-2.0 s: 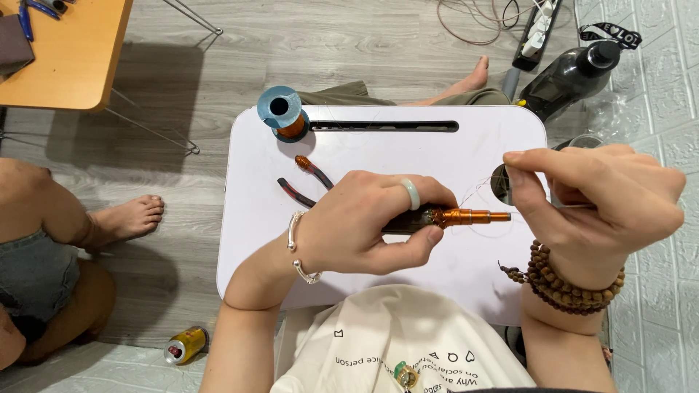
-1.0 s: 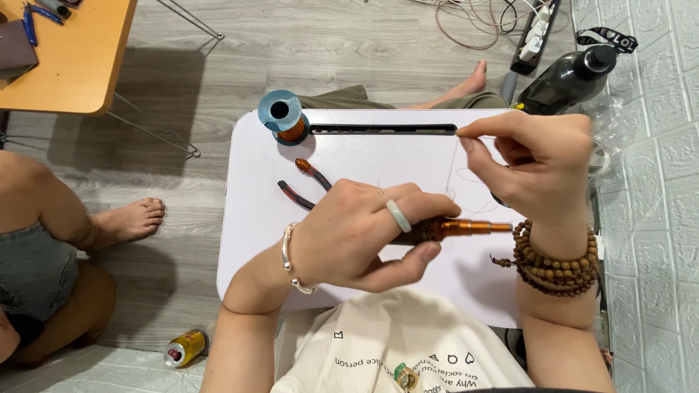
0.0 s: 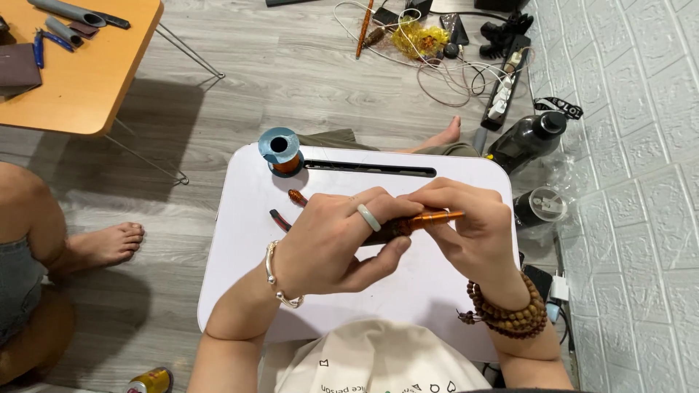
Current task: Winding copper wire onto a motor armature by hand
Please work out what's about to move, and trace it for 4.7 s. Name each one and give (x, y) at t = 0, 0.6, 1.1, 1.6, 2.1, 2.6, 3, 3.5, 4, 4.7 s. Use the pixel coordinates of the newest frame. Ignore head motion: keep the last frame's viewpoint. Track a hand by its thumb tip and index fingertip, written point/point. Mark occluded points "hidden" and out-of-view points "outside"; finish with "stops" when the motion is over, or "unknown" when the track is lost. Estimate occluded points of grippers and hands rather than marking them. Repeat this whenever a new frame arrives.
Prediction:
copper-wound motor armature: (388, 229) (370, 209) (357, 194) (335, 159) (376, 158) (425, 220) (425, 250) (407, 220) (350, 200) (390, 233)
thin copper wire strand: (423, 201) (412, 208) (415, 203) (407, 200) (410, 220) (440, 230) (466, 238) (473, 263) (441, 189) (435, 209)
left hand: (402, 238)/(419, 210) (389, 220)/(394, 187) (379, 204)/(384, 168) (358, 159)/(356, 127) (393, 166)/(394, 125) (435, 231)/(435, 209) (439, 250)/(434, 236) (423, 220)/(425, 206) (375, 200)/(376, 182) (405, 231)/(408, 217)
right hand: (416, 225)/(408, 204) (423, 223)/(418, 212) (442, 225)/(433, 219) (423, 258)/(415, 239) (407, 280)/(409, 265) (436, 261)/(432, 241) (463, 246)/(467, 220) (500, 340)/(477, 309) (479, 202)/(467, 199) (442, 220)/(429, 164)

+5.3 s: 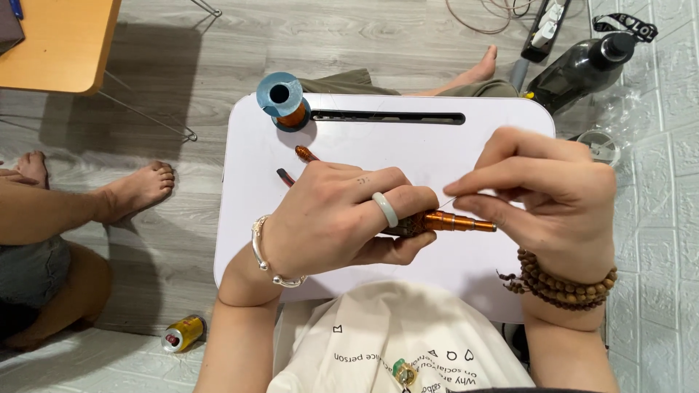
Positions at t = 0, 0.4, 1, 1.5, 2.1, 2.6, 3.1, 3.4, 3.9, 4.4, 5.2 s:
copper-wound motor armature: (406, 224) (412, 200) (397, 151) (371, 111) (350, 88) (329, 69) (314, 72) (304, 69) (344, 126) (349, 114) (383, 127)
thin copper wire strand: (446, 203) (479, 182) (454, 180) (427, 177) (420, 180) (386, 211) (385, 197) (385, 197) (392, 180) (400, 159) (467, 179)
left hand: (427, 227)/(430, 201) (436, 214)/(437, 179) (422, 186)/(433, 138) (401, 119)/(418, 88) (371, 82)/(389, 47) (329, 51)/(334, 8) (301, 42)/outside (318, 53)/(307, 1) (377, 129)/(356, 74) (385, 118)/(362, 60) (415, 144)/(407, 89)
right hand: (455, 209)/(457, 190) (479, 180)/(497, 161) (478, 200)/(489, 187) (477, 193)/(492, 183) (495, 209)/(509, 191) (439, 287)/(440, 276) (428, 267)/(424, 261) (428, 263)/(424, 262) (383, 204)/(387, 146) (402, 190)/(388, 183) (548, 202)/(525, 181)

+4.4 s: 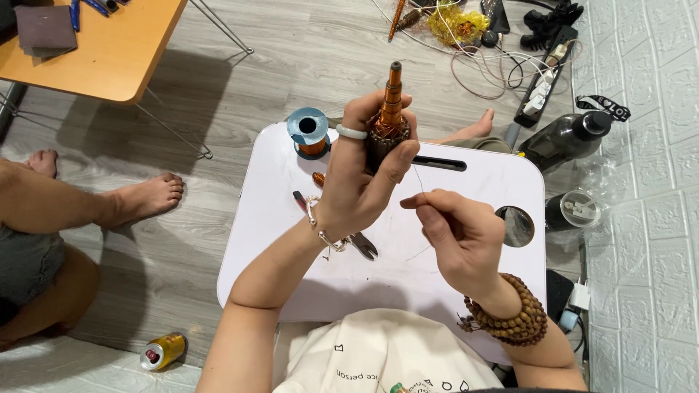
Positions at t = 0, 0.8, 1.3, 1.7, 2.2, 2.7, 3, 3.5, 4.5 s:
copper-wound motor armature: (386, 140) (410, 154) (372, 135) (285, 98) (256, 94) (274, 99) (277, 107) (266, 116) (400, 161)
thin copper wire strand: (421, 183) (480, 205) (426, 187) (396, 177) (393, 166) (435, 155) (426, 158) (436, 160) (468, 168)
left hand: (415, 147)/(403, 97) (436, 172)/(436, 125) (404, 151)/(404, 99) (301, 89)/(291, 55) (234, 82)/(240, 46) (290, 85)/(276, 49) (320, 94)/(297, 74) (311, 97)/(276, 88) (440, 179)/(420, 141)
right hand: (420, 211)/(408, 204) (549, 229)/(529, 211) (540, 137)/(538, 116) (450, 191)/(475, 199) (446, 187)/(467, 196) (503, 162)/(523, 175) (485, 174)/(503, 180) (513, 126)/(510, 132) (498, 174)/(498, 172)

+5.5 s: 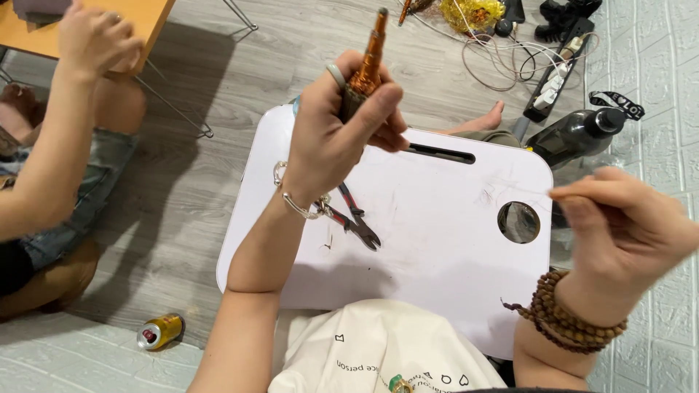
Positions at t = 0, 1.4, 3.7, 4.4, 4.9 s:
copper-wound motor armature: (357, 98) (262, 72) (404, 145) (417, 176) (351, 94)
thin copper wire strand: (491, 180) (454, 186) hidden hidden (473, 155)
left hand: (395, 94)/(397, 86) (207, 59)/(230, 14) (432, 145)/(431, 139) (444, 175)/(440, 148) (384, 88)/(387, 90)
right hand: (558, 191)/(564, 191) (509, 221)/(501, 214) unknown

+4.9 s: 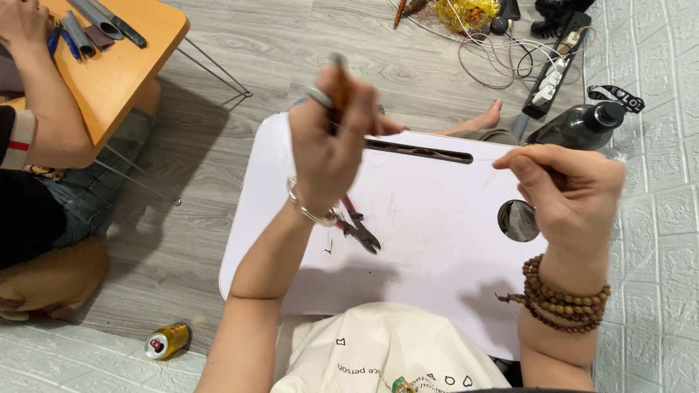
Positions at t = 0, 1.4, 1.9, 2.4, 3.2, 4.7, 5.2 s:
copper-wound motor armature: (339, 104) (327, 86) (354, 110) (396, 143) (348, 97) (422, 161) (419, 184)
left hand: (370, 96)/(374, 97) (351, 68)/(356, 64) (353, 75)/(375, 107) (426, 140)/(417, 141) (381, 85)/(379, 92) (453, 161)/(441, 154) (435, 201)/(454, 160)
right hand: (509, 162)/(506, 162) (653, 161)/(630, 161) unknown

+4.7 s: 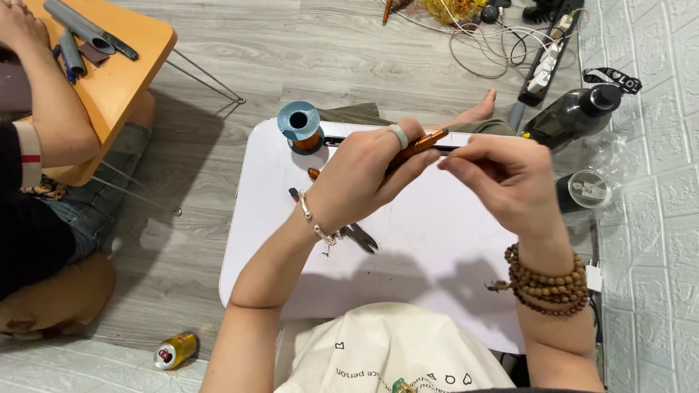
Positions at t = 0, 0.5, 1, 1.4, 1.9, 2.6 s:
copper-wound motor armature: (400, 158) (401, 182) (404, 179) (402, 159) (358, 111) (310, 86)
thin copper wire strand: hidden (460, 146) (466, 151) (463, 163) (433, 176) (409, 218)
left hand: (431, 156)/(419, 149) (420, 197)/(433, 154) (422, 190)/(427, 153) (428, 169)/(426, 140) (367, 86)/(380, 63) (280, 54)/(300, 30)
right hand: (445, 161)/(445, 167) (480, 137)/(487, 139) (491, 138)/(500, 141) (492, 154)/(503, 154) (497, 183)/(506, 184) (458, 279)/(458, 274)

